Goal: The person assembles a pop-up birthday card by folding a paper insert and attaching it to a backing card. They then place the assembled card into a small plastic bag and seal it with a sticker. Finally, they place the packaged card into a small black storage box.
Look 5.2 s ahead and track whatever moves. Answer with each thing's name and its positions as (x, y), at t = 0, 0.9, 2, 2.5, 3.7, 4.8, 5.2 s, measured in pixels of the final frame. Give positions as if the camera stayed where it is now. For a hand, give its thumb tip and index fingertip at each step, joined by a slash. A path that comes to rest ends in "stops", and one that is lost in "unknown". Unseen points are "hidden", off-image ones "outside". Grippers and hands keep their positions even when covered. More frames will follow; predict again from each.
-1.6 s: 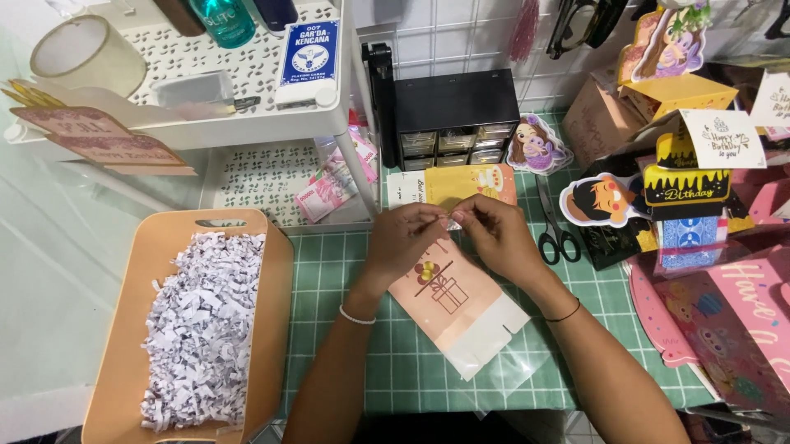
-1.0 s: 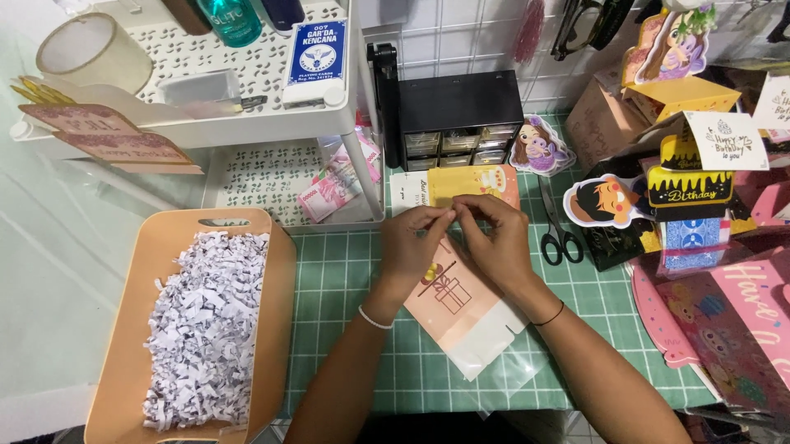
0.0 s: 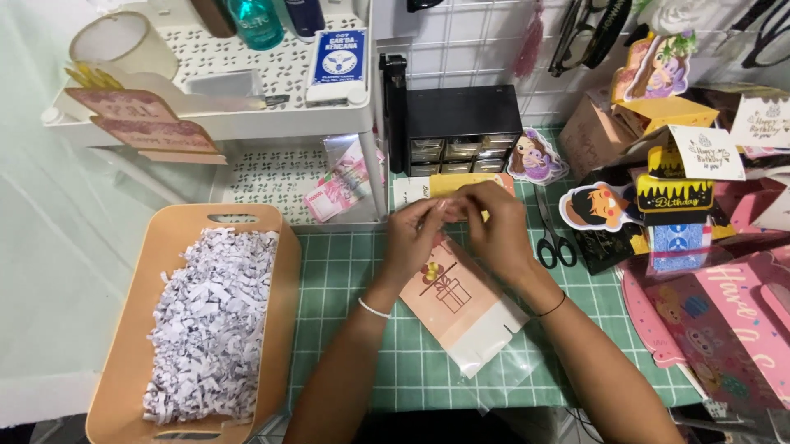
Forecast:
left hand: (445, 203)/(456, 201) (411, 217)/(417, 209) (489, 145)/(495, 131) (486, 144)/(495, 135) (485, 149)/(495, 137) (486, 150)/(496, 138) (485, 142)/(495, 120)
right hand: (466, 196)/(455, 198) (418, 215)/(412, 188) (550, 132)/(538, 119) (532, 130)/(527, 124) (511, 130)/(505, 135) (508, 151)/(508, 145) (513, 143)/(507, 142)

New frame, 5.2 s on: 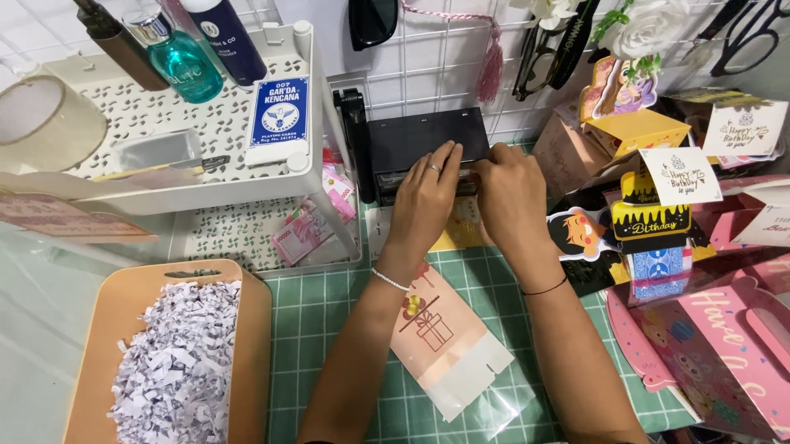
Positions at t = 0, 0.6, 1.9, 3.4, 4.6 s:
left hand: (453, 174)/(462, 152) (451, 178)/(456, 156) (403, 173)/(407, 163) (411, 179)/(416, 151) (405, 170)/(428, 152)
right hand: (483, 172)/(477, 170) (479, 166)/(475, 165) (472, 166)/(472, 161) (478, 163)/(475, 161) (462, 187)/(463, 151)

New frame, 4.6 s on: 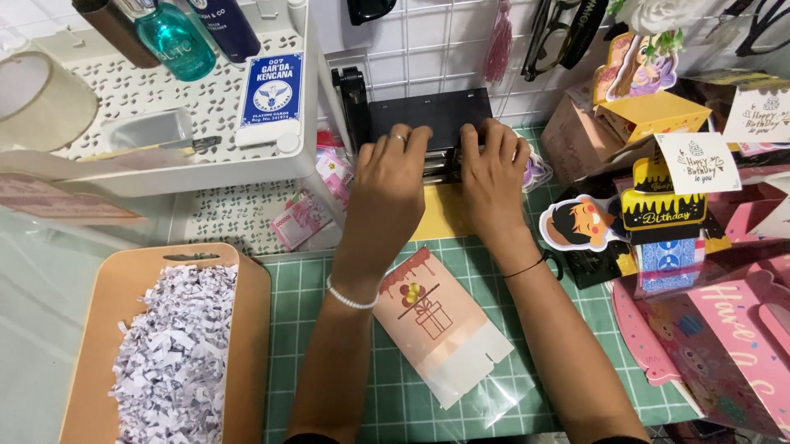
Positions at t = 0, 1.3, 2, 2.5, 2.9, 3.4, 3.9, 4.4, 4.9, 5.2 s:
yellow and white birthday card: (437, 212) (432, 223) (431, 226) (434, 226) (431, 229) stops
left hand: (405, 154)/(429, 134) (406, 219)/(397, 187) (421, 223)/(397, 188) (420, 225)/(396, 189) (424, 227)/(410, 186) (424, 230)/(410, 186) (425, 231)/(410, 187) (430, 230)/(400, 192) (432, 230)/(406, 190) (435, 232)/(406, 189)
right hand: (467, 172)/(468, 135) (444, 186)/(460, 137) (434, 182)/(457, 140) (443, 185)/(458, 139) (433, 185)/(435, 178) (437, 184)/(439, 185) (440, 183)/(447, 185) (440, 184)/(448, 187) (469, 196)/(480, 178) (463, 182)/(489, 159)

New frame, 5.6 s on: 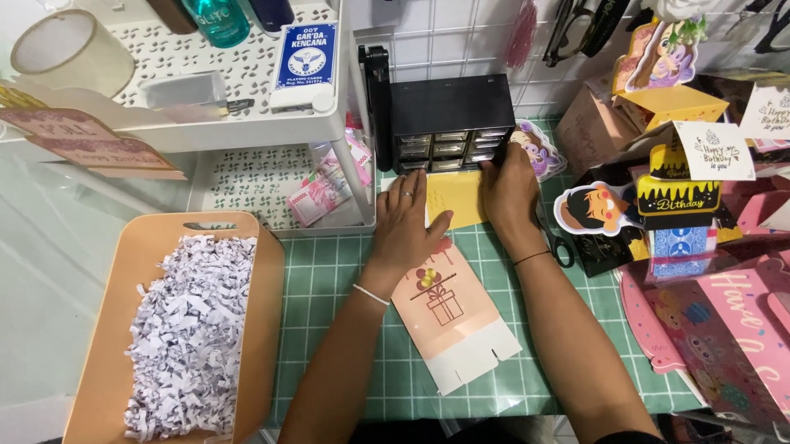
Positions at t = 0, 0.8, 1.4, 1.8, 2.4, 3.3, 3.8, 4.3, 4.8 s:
yellow and white birthday card: (453, 200) (435, 214) stops
left hand: (450, 215)/(423, 174) (451, 217)/(421, 179) (454, 221)/(423, 179) (460, 221)/(425, 176) (460, 223)/(423, 176) (457, 228)/(423, 185) (457, 229)/(423, 191) (454, 231)/(420, 178) (449, 224)/(414, 174)
right hand: (486, 165)/(503, 157) (449, 175)/(508, 134) (448, 178)/(508, 144) (451, 177)/(455, 169) (452, 165)/(457, 167) (425, 174)/(425, 171) (424, 171)/(427, 174) (431, 177)/(438, 177) (464, 203)/(464, 164)

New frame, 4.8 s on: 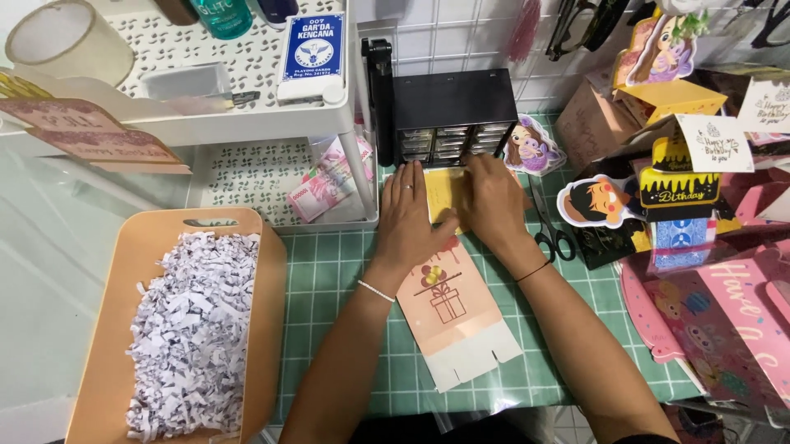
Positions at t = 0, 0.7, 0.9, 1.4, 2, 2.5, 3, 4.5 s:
left hand: (453, 217)/(418, 167) (446, 199)/(426, 167) (453, 198)/(428, 155) (467, 149)/(473, 111) (467, 132)/(475, 116) (470, 124)/(472, 117) (469, 138)/(470, 120) (457, 136)/(470, 121)
right hand: (466, 196)/(467, 157) (485, 168)/(494, 138) (485, 167)/(487, 142) (500, 135)/(496, 133) (501, 132)/(493, 142) (494, 128)/(490, 135) (497, 142)/(494, 148) (503, 146)/(495, 149)

